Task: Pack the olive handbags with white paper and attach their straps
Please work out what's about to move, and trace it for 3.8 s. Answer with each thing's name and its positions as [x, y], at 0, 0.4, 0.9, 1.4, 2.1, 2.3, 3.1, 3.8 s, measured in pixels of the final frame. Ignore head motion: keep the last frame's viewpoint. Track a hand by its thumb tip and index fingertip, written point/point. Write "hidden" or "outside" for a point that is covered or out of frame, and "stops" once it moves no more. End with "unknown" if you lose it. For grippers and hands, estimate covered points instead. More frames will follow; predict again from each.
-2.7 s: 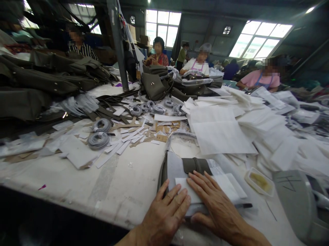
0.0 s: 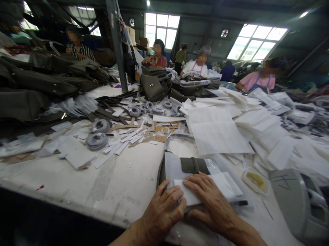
folded white paper sheet: [204, 189] [204, 189] [206, 187] [206, 186] [208, 184] [209, 184] [205, 182] [205, 182]
left hand: [180, 210]/[186, 204] [181, 213]/[186, 206] [182, 201]/[186, 194] [167, 194]/[181, 186] [176, 188]/[186, 181] [177, 186]/[188, 178] [182, 191]/[189, 178] [180, 188]/[185, 183]
right hand: [190, 210]/[183, 184] [195, 204]/[183, 187] [193, 205]/[184, 182] [200, 198]/[186, 182] [192, 189]/[189, 174] [195, 189]/[190, 173] [197, 189]/[186, 178] [208, 179]/[206, 170]

